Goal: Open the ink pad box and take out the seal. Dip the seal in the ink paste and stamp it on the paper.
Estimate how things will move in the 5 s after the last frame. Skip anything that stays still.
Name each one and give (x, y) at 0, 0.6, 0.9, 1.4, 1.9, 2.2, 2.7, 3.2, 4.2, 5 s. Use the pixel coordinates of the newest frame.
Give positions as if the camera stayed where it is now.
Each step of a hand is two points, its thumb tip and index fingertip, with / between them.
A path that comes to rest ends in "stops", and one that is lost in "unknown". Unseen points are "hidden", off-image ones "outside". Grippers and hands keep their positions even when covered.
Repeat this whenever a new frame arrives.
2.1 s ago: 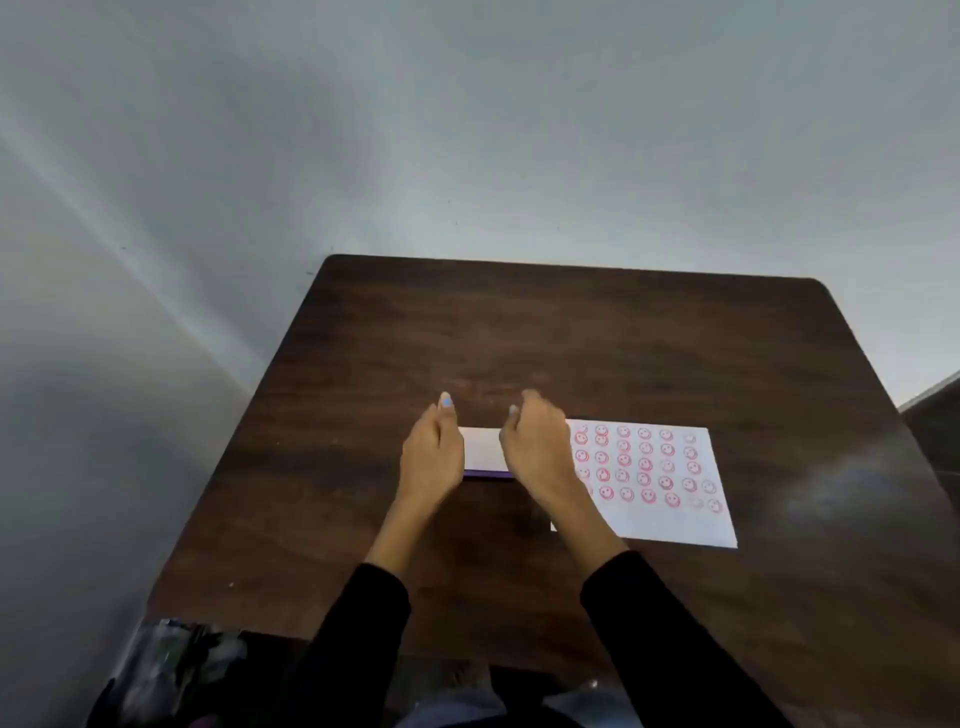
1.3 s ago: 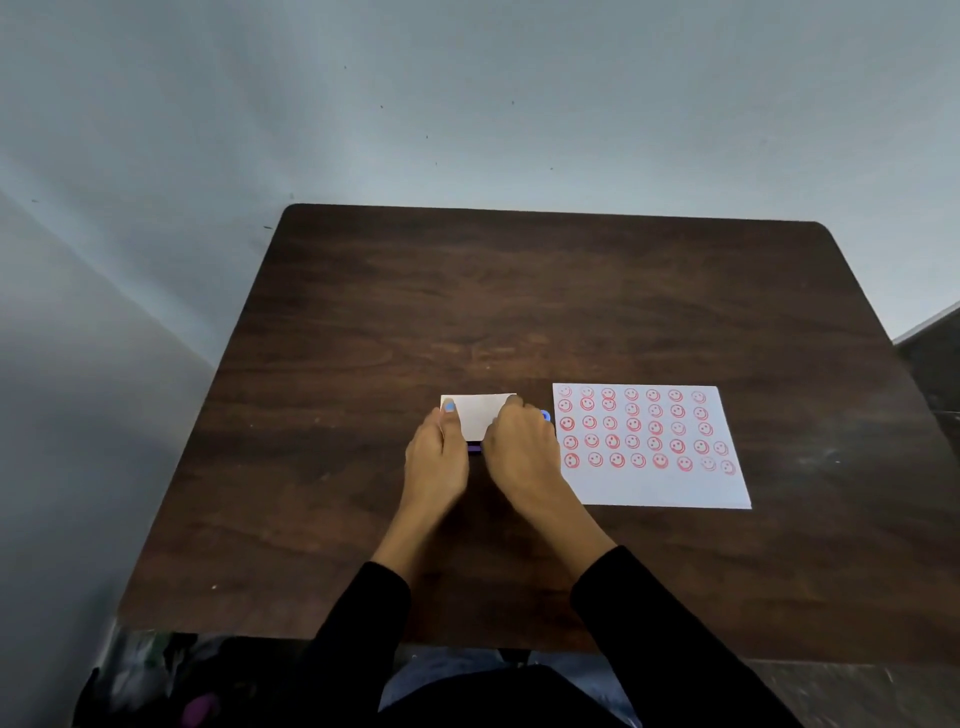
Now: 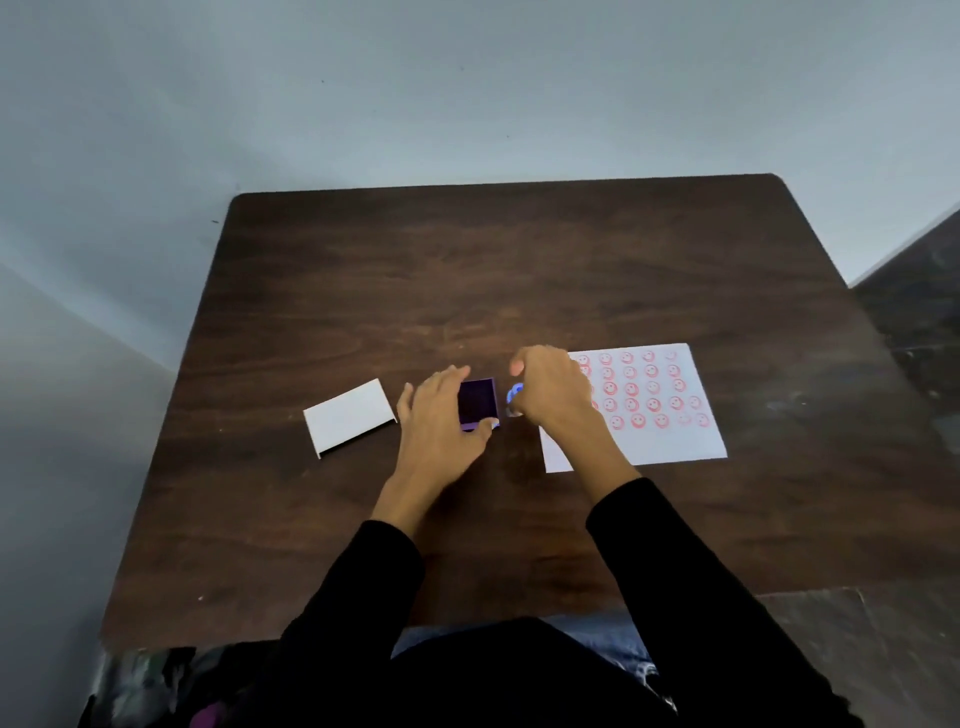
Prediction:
small blue seal stamp: (516, 393) (500, 382) (502, 371) (516, 377) (524, 343) (531, 325) (504, 343) (490, 355) (461, 375) (460, 373)
round blue stamp cap: (508, 399) (499, 391) (499, 385) (512, 389) (529, 420) (539, 437) stops
left hand: (490, 416)/(463, 361) (512, 393)/(489, 381) (507, 385)/(490, 376) (520, 395)/(507, 388) (533, 427)/(521, 398) (506, 428)/(431, 354) (487, 419)/(421, 364) (480, 402)/(425, 357) (461, 410)/(425, 359) (463, 408)/(425, 357)
right hand: (511, 399)/(516, 372) (497, 366)/(503, 371) (489, 363)/(505, 366) (518, 378)/(509, 365) (530, 335)/(524, 326) (537, 323)/(524, 316) (507, 342)/(499, 343) (494, 348)/(493, 341) (454, 381)/(462, 371) (457, 379)/(458, 369)

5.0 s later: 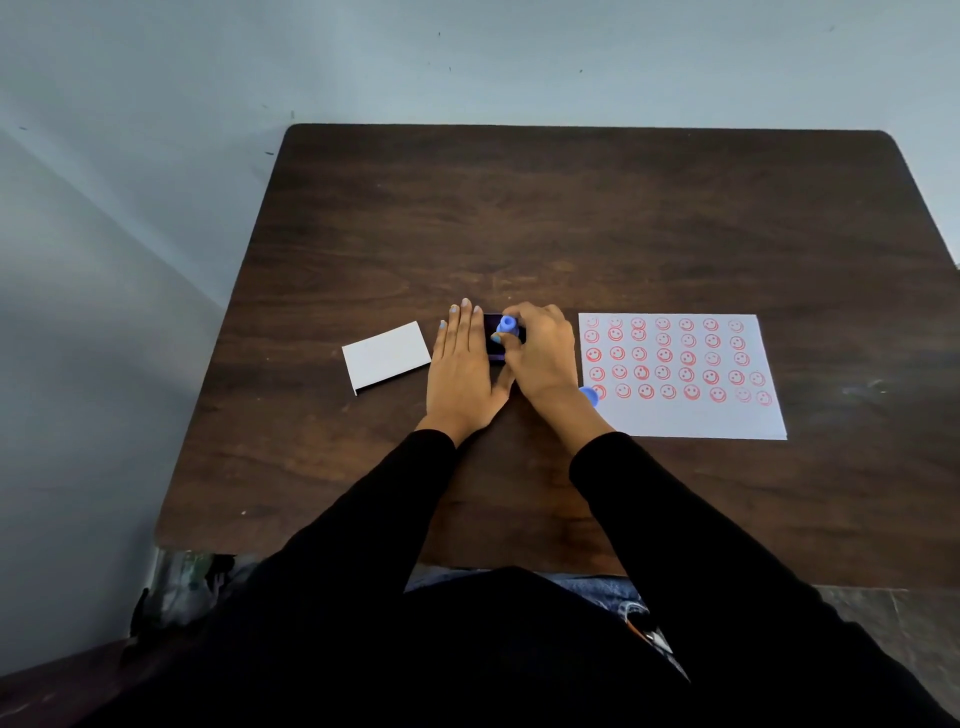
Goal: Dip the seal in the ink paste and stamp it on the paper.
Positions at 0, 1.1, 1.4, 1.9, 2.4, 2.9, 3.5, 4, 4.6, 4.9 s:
small blue seal stamp: (507, 326) (674, 336) (656, 325) (628, 347) (610, 361) (606, 364) (605, 364) (756, 309) (854, 317) (861, 326)
round blue stamp cap: (590, 396) (562, 396) stops
left hand: (507, 362)/(473, 306) (569, 404)/(564, 379) (599, 407)/(592, 343) (601, 385)/(592, 318) (592, 377)/(589, 320) (590, 375)/(588, 321) (589, 378)/(588, 323) (603, 390)/(588, 316) (582, 400)/(555, 359) (564, 417)/(543, 391)
right hand: (504, 331)/(506, 321) (666, 332)/(688, 326) (647, 326)/(669, 315) (620, 348)/(640, 332) (600, 363)/(614, 351) (595, 367)/(611, 358) (591, 367)/(609, 363) (737, 295)/(742, 305) (851, 295)/(832, 311) (863, 306)/(841, 320)

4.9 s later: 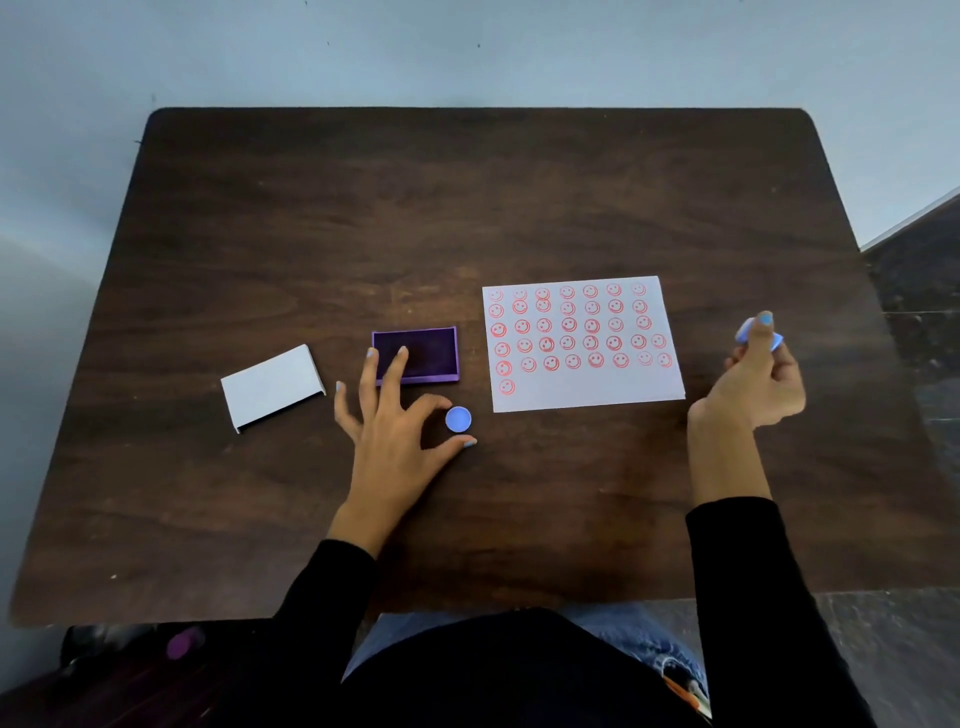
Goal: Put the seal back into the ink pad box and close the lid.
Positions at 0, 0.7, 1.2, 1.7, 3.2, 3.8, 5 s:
white ink pad lid: (271, 387) (271, 387) (271, 387) (271, 387) (271, 386) (406, 338) (401, 348)
small blue seal stamp: (759, 335) (481, 314) (461, 337) stops
round blue stamp cap: (458, 419) (464, 336) (448, 347) (453, 344) (474, 341) stops
left hand: (468, 440)/(446, 413) (477, 337)/(462, 318) (456, 349)/(435, 320) (453, 348)/(421, 299) (237, 404)/(192, 403) (370, 375)/(334, 328) (375, 385)/(347, 350)
right hand: (760, 314)/(742, 327) (472, 313)/(477, 299) (457, 340)/(452, 318) (456, 347)/(451, 328) (302, 412)/(299, 357) (422, 395)/(450, 333) (413, 390)/(439, 341)

